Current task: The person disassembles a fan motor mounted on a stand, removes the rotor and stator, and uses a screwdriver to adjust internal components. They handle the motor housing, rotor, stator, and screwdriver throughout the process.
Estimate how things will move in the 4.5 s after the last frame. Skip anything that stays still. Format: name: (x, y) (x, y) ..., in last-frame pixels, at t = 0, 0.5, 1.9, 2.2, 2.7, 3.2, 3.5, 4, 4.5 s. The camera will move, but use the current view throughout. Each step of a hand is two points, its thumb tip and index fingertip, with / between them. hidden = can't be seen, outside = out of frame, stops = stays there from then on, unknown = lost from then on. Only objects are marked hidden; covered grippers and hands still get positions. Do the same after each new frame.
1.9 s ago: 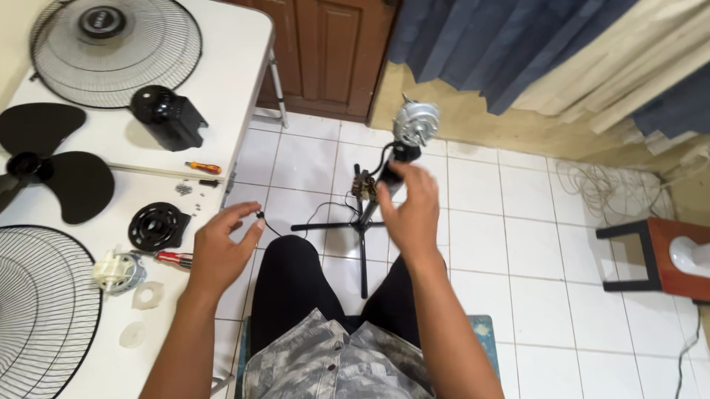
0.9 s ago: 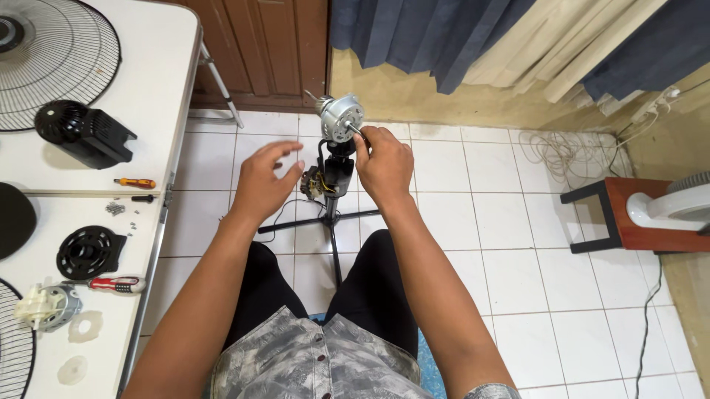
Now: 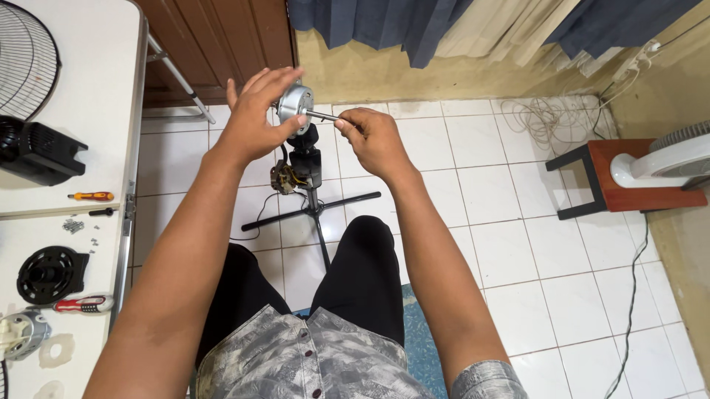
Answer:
metal rotor with shaft: hidden hidden hidden hidden (281, 114) (277, 120) (273, 127) (257, 134) (256, 136)
left hand: (305, 124)/(300, 79) (310, 131)/(306, 124) (298, 130)/(301, 146) (279, 131)/(278, 135) (235, 109)/(233, 108) (246, 129)/(250, 135) (244, 138)/(247, 145) (224, 144)/(231, 153) (224, 146)/(232, 155)
right hand: (337, 123)/(340, 121) (332, 125)/(335, 121) (317, 137)/(322, 139) (315, 129)/(320, 128) (333, 105)/(331, 117) (325, 91)/(323, 99) (321, 105)/(325, 95) (318, 101)/(326, 87) (302, 115)/(307, 94)

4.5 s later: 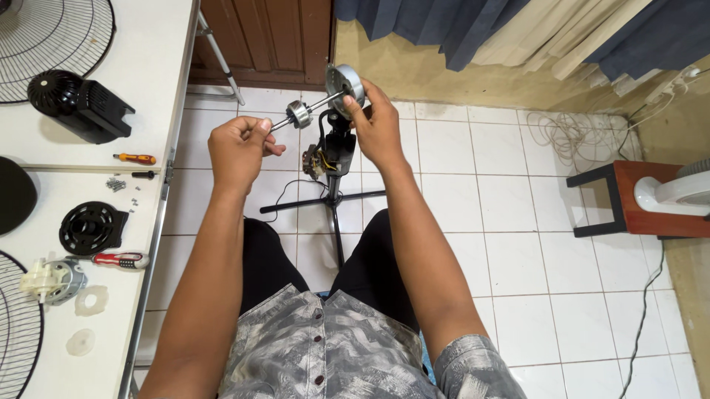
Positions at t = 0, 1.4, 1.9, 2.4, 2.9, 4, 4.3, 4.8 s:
metal rotor with shaft: (298, 114) (355, 125) (353, 138) (356, 140) (357, 150) (242, 186) (204, 195) (186, 188)
left hand: (268, 120)/(273, 130) (316, 104)/(313, 102) (337, 99)/(334, 93) (337, 101)/(331, 102) (335, 99)/(329, 100) (185, 197)/(184, 193) (147, 219)/(140, 218) (160, 205)/(156, 203)
right hand: (345, 99)/(351, 79) (356, 147)/(356, 162) (352, 158)/(358, 178) (357, 162)/(357, 180) (362, 161)/(366, 185) (264, 198)/(254, 203) (224, 205)/(218, 211) (206, 198)/(200, 204)

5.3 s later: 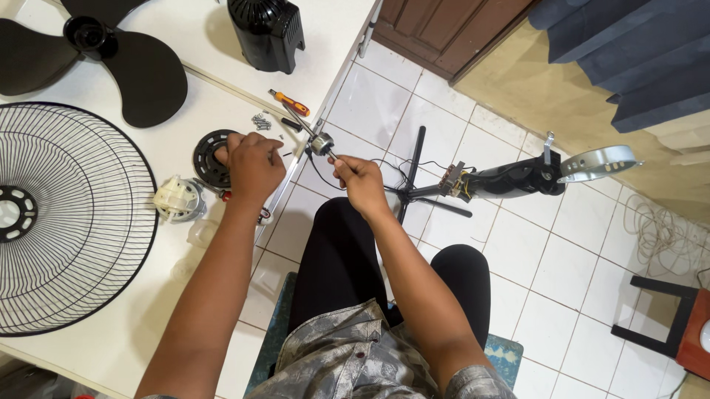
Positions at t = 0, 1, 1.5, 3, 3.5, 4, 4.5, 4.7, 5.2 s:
metal rotor with shaft: (322, 144) (326, 110) (325, 110) (294, 90) (278, 105) (287, 87) (291, 83) (288, 84) (276, 108)
left hand: (275, 155)/(282, 147) (287, 112)/(295, 101) (273, 95)/(277, 82) (263, 134)/(260, 118) (258, 135)/(254, 120) (260, 133)/(256, 119) (259, 134)/(255, 119) (258, 134)/(254, 119) (249, 132)/(246, 117)
right hand: (336, 161)/(328, 162) (342, 122)/(341, 121) (342, 124)/(340, 122) (319, 101)/(316, 94) (305, 116)/(302, 109) (306, 108)/(309, 96) (306, 102)/(313, 90) (309, 99)/(311, 93) (301, 119)/(299, 123)

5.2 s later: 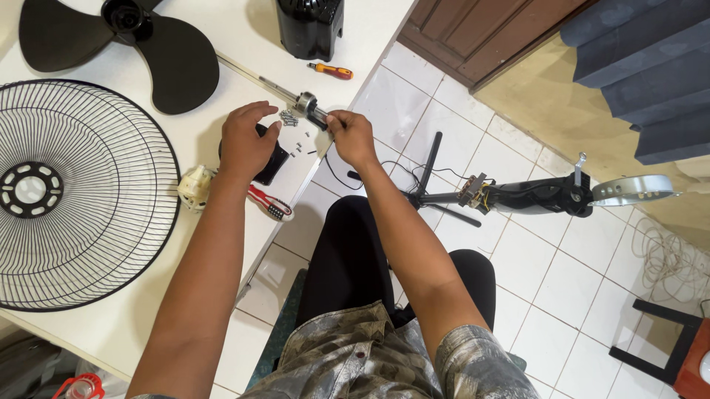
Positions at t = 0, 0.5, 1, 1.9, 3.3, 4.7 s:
metal rotor with shaft: (305, 104) (297, 111) (299, 110) (290, 125) stops
metal motor cover with white plastic gearbox: (197, 187) (197, 187) (197, 187) (197, 187) (196, 187) (367, 230)
left hand: (278, 125)/(276, 111) (282, 127)/(280, 110) (280, 124)/(277, 108) (268, 183)/(261, 165) (216, 202)/(183, 188) (361, 275)/(359, 196)
right hand: (328, 117)/(325, 121) (321, 125)/(321, 124) (321, 122)/(323, 115) (325, 170)/(330, 150) (306, 224)/(304, 206) (383, 270)/(400, 222)

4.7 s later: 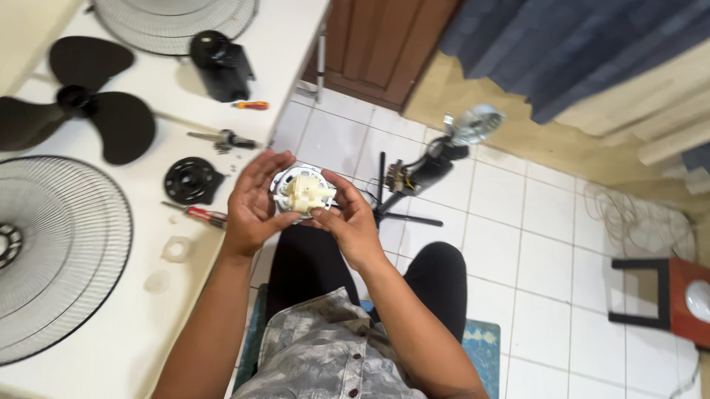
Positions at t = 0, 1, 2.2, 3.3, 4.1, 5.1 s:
metal motor cover with white plastic gearbox: (303, 193) (370, 202) (386, 201) (392, 211) (390, 207) (234, 226)
left hand: (294, 215)/(271, 151) (351, 172)/(385, 169) (374, 164)/(415, 167) (389, 175)/(429, 186) (382, 174)/(420, 173) (181, 209)/(235, 188)
right hand: (315, 211)/(323, 175) (377, 232)/(409, 193) (392, 241)/(423, 206) (405, 242)/(434, 201) (405, 232)/(432, 196) (257, 201)/(256, 189)

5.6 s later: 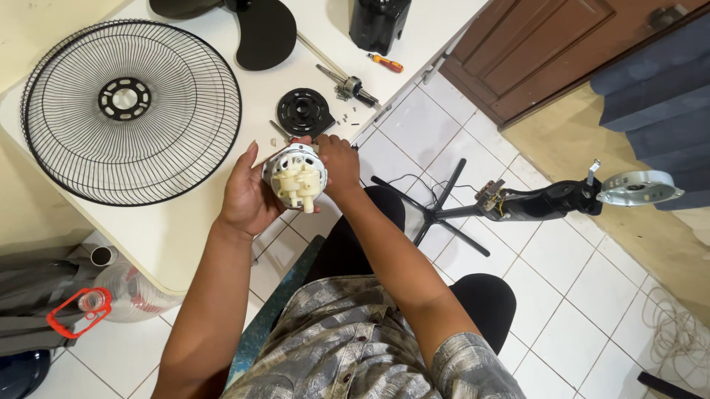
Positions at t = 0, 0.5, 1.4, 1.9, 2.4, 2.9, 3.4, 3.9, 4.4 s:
metal motor cover with white plastic gearbox: (296, 177) (294, 174) (423, 194) (485, 218) (497, 224) (517, 222) (514, 224) (508, 219) (505, 225)
red and white striped screwdriver: (295, 141) (289, 135) (496, 227) (563, 295) (561, 300) (577, 306) (574, 307) (552, 292) (579, 312)
left hand: (252, 142)/(310, 140) (254, 138)/(309, 135) (415, 158)/(456, 161) (484, 202)/(499, 196) (491, 216)/(496, 210) (505, 210)/(505, 214) (505, 204)/(507, 213) (497, 205)/(498, 208) (493, 211)/(495, 215)
right hand: (307, 161)/(319, 145) (315, 167)/(311, 153) (498, 250)/(493, 240) (557, 313)/(568, 297) (554, 322)/(573, 307) (573, 325)/(581, 310) (570, 322)/(579, 309) (560, 313)/(551, 294) (579, 336)/(587, 317)

